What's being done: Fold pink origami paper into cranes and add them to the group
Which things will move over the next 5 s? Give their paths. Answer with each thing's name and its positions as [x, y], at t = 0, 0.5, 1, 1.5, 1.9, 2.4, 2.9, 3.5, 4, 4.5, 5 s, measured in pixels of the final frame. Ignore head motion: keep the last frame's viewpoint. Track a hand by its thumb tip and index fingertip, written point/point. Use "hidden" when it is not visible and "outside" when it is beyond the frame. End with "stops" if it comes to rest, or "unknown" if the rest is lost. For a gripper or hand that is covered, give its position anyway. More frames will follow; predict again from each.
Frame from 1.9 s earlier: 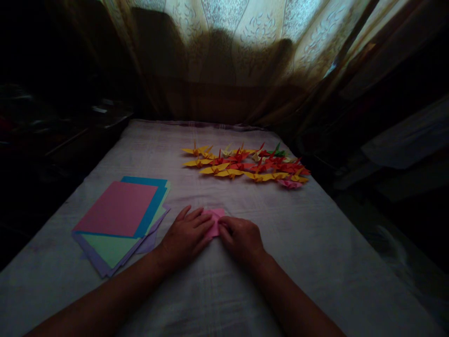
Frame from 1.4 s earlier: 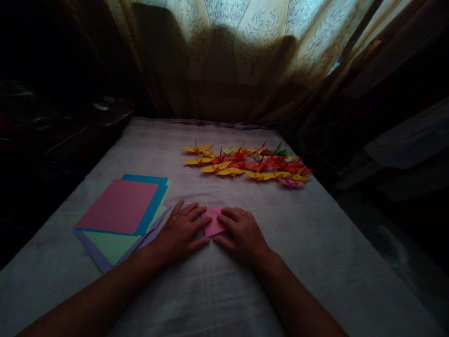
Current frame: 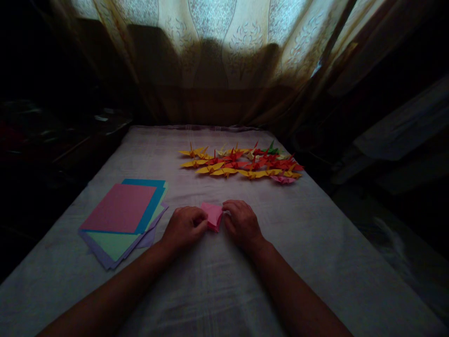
left hand: [204, 222]/[206, 224] [204, 215]/[202, 219] [204, 210]/[205, 205] [200, 206]/[204, 188] [203, 204]/[204, 187] [200, 206]/[204, 186] [204, 203]/[204, 186] [203, 201]/[198, 205] [203, 195]/[199, 201] [205, 202]/[215, 192] [203, 207]/[213, 199]
right hand: [228, 215]/[221, 211] [218, 222]/[216, 219] [217, 222]/[215, 217] [221, 210]/[221, 201] [214, 205]/[217, 209] [216, 201]/[216, 207] [218, 202]/[217, 207] [218, 203]/[221, 206] [216, 202]/[214, 204] [217, 202]/[219, 208] [219, 194]/[223, 208]

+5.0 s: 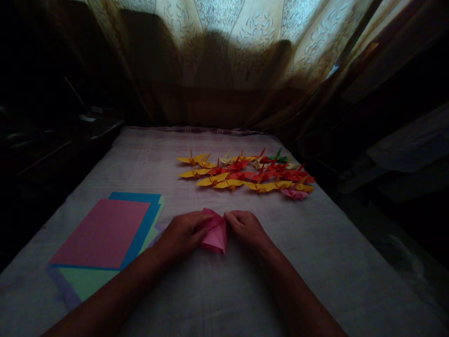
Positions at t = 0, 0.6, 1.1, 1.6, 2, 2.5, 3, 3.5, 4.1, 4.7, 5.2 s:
pink folded origami paper: [215, 231] [211, 233] [208, 232] [209, 234] [211, 228] [208, 228] [209, 230] [213, 229] [206, 230] [210, 233] [211, 226]
left hand: [205, 230]/[217, 220] [202, 223]/[204, 227] [209, 219]/[207, 210] [205, 221]/[209, 217] [211, 229]/[214, 224] [205, 225]/[211, 218] [206, 225]/[216, 217] [208, 229]/[219, 220] [201, 211]/[203, 213] [203, 211]/[204, 214] [196, 206]/[200, 202]
right hand: [225, 213]/[229, 230] [216, 225]/[216, 224] [210, 224]/[217, 228] [218, 229]/[213, 232] [218, 225]/[215, 230] [217, 225]/[214, 228] [215, 222]/[214, 230] [218, 217]/[219, 226] [218, 225]/[216, 231] [218, 220]/[213, 216] [222, 216]/[219, 223]

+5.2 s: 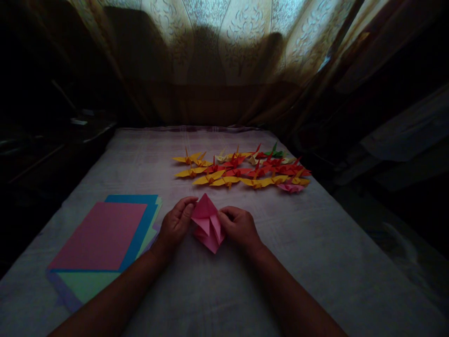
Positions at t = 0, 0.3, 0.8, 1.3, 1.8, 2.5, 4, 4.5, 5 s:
left hand: [192, 206]/[196, 201] [195, 211]/[199, 211] [202, 218]/[203, 218] [204, 219]/[205, 220] [204, 221]/[206, 222] [205, 222]/[206, 222] [201, 219]/[201, 220] [212, 251]/[216, 229] [218, 266]/[218, 233]
right hand: [219, 214]/[216, 222] [219, 214]/[216, 220] [216, 220]/[213, 216] [207, 208]/[204, 205] [206, 205]/[206, 210] [210, 200]/[206, 199] [216, 223]/[211, 222] [216, 217]/[216, 207] [209, 212]/[216, 205]

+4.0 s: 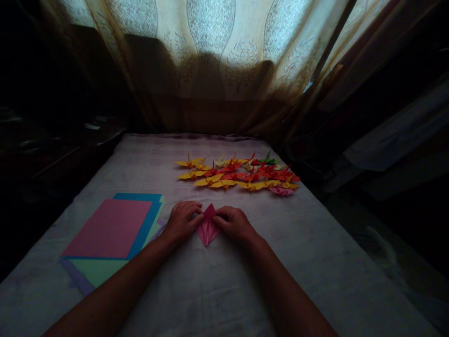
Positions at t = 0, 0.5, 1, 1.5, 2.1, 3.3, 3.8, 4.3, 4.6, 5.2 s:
left hand: [202, 216]/[202, 217] [211, 244]/[215, 225] [216, 256]/[216, 228] [217, 259]/[216, 231] [217, 258]/[216, 231] [203, 220]/[211, 212] [201, 225]/[210, 214] [202, 229]/[210, 223] [207, 231]/[214, 224] [204, 221]/[203, 208]
right hand: [215, 219]/[210, 218] [215, 215]/[215, 206] [209, 210]/[215, 204] [206, 199]/[216, 196] [220, 194]/[215, 193] [205, 235]/[205, 213] [213, 240]/[221, 220] [213, 231]/[215, 219] [222, 225]/[220, 213] [223, 229]/[224, 219]

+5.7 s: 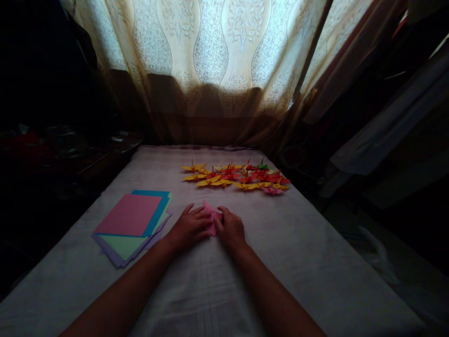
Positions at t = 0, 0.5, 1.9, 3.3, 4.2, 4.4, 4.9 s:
pink folded origami paper: [210, 218] [210, 217] [209, 210] [208, 208] [206, 207] [207, 208] [207, 211]
left hand: [207, 231]/[214, 223] [205, 224]/[207, 226] [204, 207]/[202, 210] [205, 205]/[202, 208] [204, 199]/[201, 205] [203, 199]/[202, 205] [209, 204]/[206, 206]
right hand: [217, 217]/[216, 209] [219, 217]/[215, 215] [218, 211]/[217, 212] [214, 202]/[217, 213] [211, 203]/[213, 208] [215, 203]/[213, 209] [211, 208]/[213, 210]

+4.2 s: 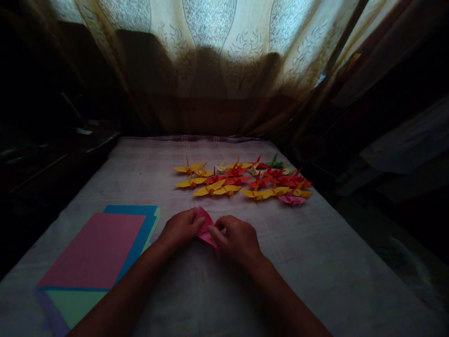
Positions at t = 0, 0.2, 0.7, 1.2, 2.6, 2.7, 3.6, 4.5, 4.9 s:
left hand: [203, 218]/[200, 225] [203, 218]/[201, 224] [211, 228]/[206, 227] [210, 220]/[207, 219] [207, 216]/[206, 218] [207, 215]/[207, 216] [195, 226]/[195, 229] [196, 223]/[197, 228] [199, 227]/[197, 229]
right hand: [213, 225]/[216, 230] [218, 223]/[216, 230] [214, 229]/[216, 231] [218, 228]/[215, 231] [222, 228]/[215, 227] [218, 231]/[211, 230] [199, 223]/[213, 224] [202, 224]/[212, 228] [211, 225]/[210, 228]

